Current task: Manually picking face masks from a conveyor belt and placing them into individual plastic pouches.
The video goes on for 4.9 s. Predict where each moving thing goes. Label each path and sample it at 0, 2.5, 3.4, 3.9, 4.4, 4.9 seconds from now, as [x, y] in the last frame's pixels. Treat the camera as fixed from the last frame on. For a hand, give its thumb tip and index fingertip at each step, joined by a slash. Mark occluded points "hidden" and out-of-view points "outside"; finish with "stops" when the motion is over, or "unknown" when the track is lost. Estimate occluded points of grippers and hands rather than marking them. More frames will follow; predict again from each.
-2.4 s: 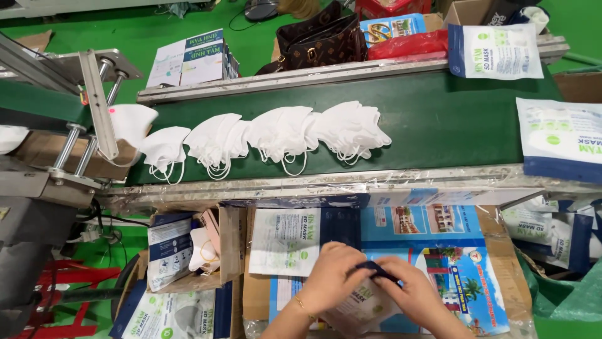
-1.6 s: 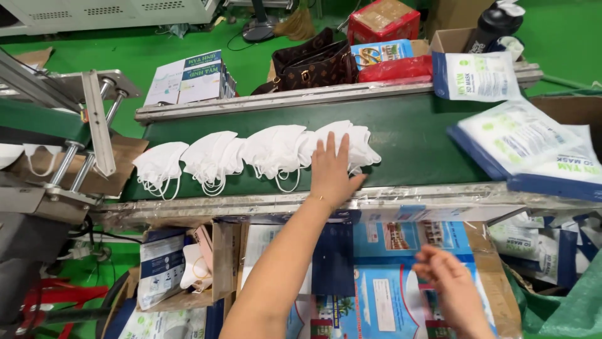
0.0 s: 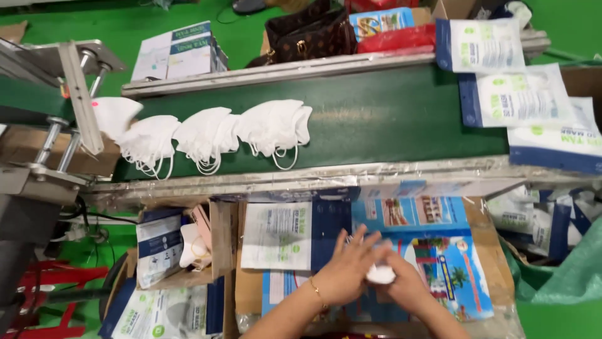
stack of white face masks: [380, 273] [376, 257] [371, 252] [358, 263] [381, 253] hidden
white and navy mask pouch: [293, 235] [293, 235] [293, 235] [288, 243] [326, 246] [351, 290]
left hand: [364, 280]/[379, 239] [315, 240]/[310, 221] [313, 239]/[309, 224] [317, 234]/[311, 234] [354, 269]/[346, 266] [359, 273]/[355, 270]
right hand: [376, 280]/[376, 258] [381, 270]/[372, 253] [384, 272]/[373, 254] [375, 282]/[368, 264] [368, 256]/[375, 247] [371, 298]/[366, 289]

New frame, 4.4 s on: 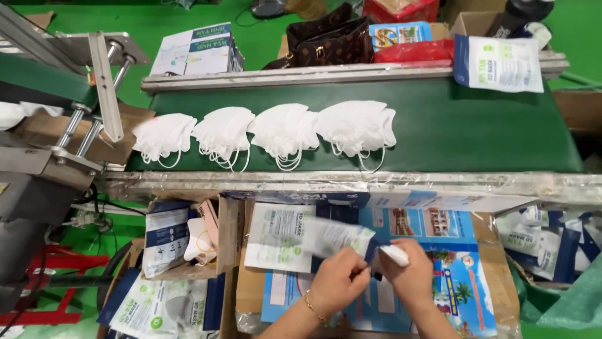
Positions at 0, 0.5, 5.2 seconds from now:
white and navy mask pouch: [340, 241] [361, 285] hidden
right hand: [379, 256]/[386, 248] [378, 298]/[373, 290] unknown

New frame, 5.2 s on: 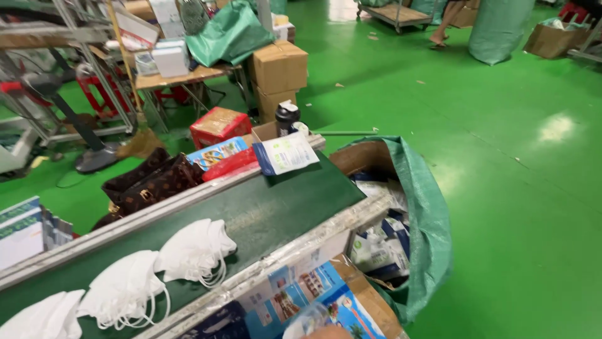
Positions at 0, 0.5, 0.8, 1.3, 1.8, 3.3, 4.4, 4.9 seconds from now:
stack of white face masks: [196, 250] [196, 250] [196, 250] [196, 250] [196, 250] [196, 250] outside outside

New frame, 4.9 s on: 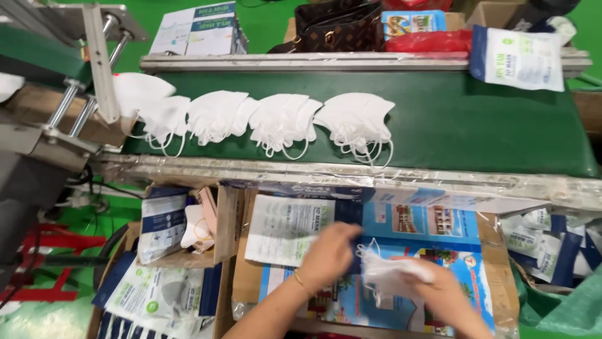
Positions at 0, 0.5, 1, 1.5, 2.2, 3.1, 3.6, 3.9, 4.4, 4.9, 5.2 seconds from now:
stack of white face masks: [393, 276] [407, 249] [397, 251] [391, 265] [376, 258] hidden hidden hidden hidden hidden hidden
white and navy mask pouch: [301, 232] [301, 232] [301, 232] [298, 236] [316, 241] [363, 294] [370, 292] [388, 250] outside hidden hidden
stack of white face masks: [355, 119] [355, 119] [355, 119] [355, 119] [355, 119] [355, 119] [355, 119] [355, 119] [382, 112] [392, 255] [393, 259]
left hand: [355, 259]/[365, 233] [342, 242]/[339, 232] [344, 237]/[339, 227] [339, 230]/[333, 218] [363, 258]/[354, 258] [371, 271]/[369, 266] [377, 275]/[373, 269] [370, 228]/[366, 216] [373, 145]/[367, 126] [376, 274]/[377, 211] [377, 272]/[394, 229]
right hand: [407, 279]/[400, 266] [422, 261]/[425, 242] [402, 264]/[409, 243] [400, 272]/[401, 257] [373, 266]/[372, 261] [380, 282]/[382, 260] [385, 278]/[380, 270] [423, 261]/[423, 259] [446, 259]/[438, 249] [401, 270]/[408, 245] [384, 275]/[391, 251]

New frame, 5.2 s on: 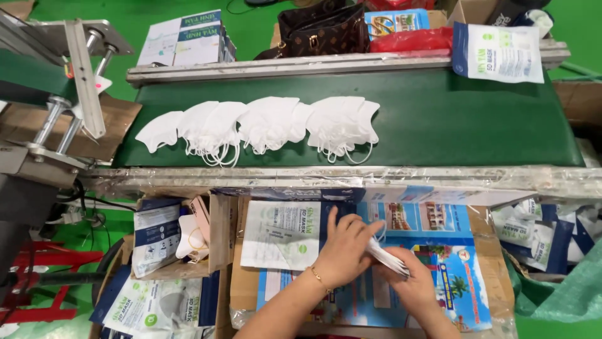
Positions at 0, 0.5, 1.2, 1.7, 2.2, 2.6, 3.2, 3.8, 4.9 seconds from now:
stack of white face masks: [386, 256] [475, 298] [355, 274] [380, 262] hidden hidden hidden hidden hidden
white and navy mask pouch: [293, 235] [293, 235] [322, 231] [335, 262] [348, 282] [338, 284] [353, 300] [489, 187] [530, 139]
stack of white face masks: [342, 122] [342, 122] [342, 122] [342, 122] [342, 122] [342, 122] [342, 122] [338, 121] [372, 261]
left hand: [371, 270]/[384, 227] [329, 236]/[327, 217] [348, 249]/[340, 248] [362, 256]/[356, 251] [350, 244]/[349, 243] [363, 268]/[359, 264] [367, 276]/[362, 270] [366, 164]/[353, 133] [342, 280]/[359, 228]
right hand: [378, 273]/[384, 249] [418, 277]/[409, 262] [370, 283]/[370, 256] [373, 281]/[368, 273] [375, 285]/[369, 270] [366, 295]/[364, 280] [372, 280]/[370, 272] [481, 233]/[474, 223] [381, 267]/[383, 248]

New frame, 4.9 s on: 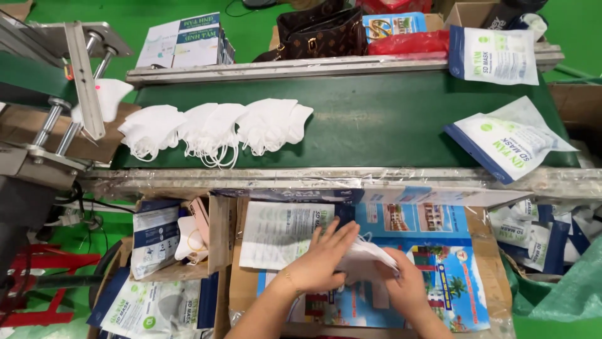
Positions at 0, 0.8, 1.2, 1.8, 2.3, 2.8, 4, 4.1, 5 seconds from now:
stack of white face masks: [369, 261] [382, 279] [408, 242] [388, 248] [363, 281] [373, 265] hidden hidden hidden
white and navy mask pouch: [293, 235] [293, 235] [293, 235] [293, 235] [290, 237] [318, 248] [343, 288] [350, 288] [575, 115]
stack of white face masks: [273, 123] [273, 123] [273, 123] [273, 123] [273, 123] [273, 123] [273, 123] [273, 123] [352, 110]
left hand: [339, 280]/[356, 228] [352, 268]/[360, 241] [341, 248]/[336, 232] [337, 244]/[333, 226] [334, 235]/[326, 236] [355, 263]/[348, 262] [359, 275]/[355, 271] [359, 271]/[355, 268] [342, 139]/[340, 112]
right hand: [378, 267]/[380, 248] [394, 284]/[387, 271] [410, 256]/[403, 238] [398, 264]/[389, 238] [374, 279]/[373, 261] [369, 262]/[371, 256] [371, 277]/[370, 273] [374, 278]/[376, 276] [435, 244]/[426, 232]

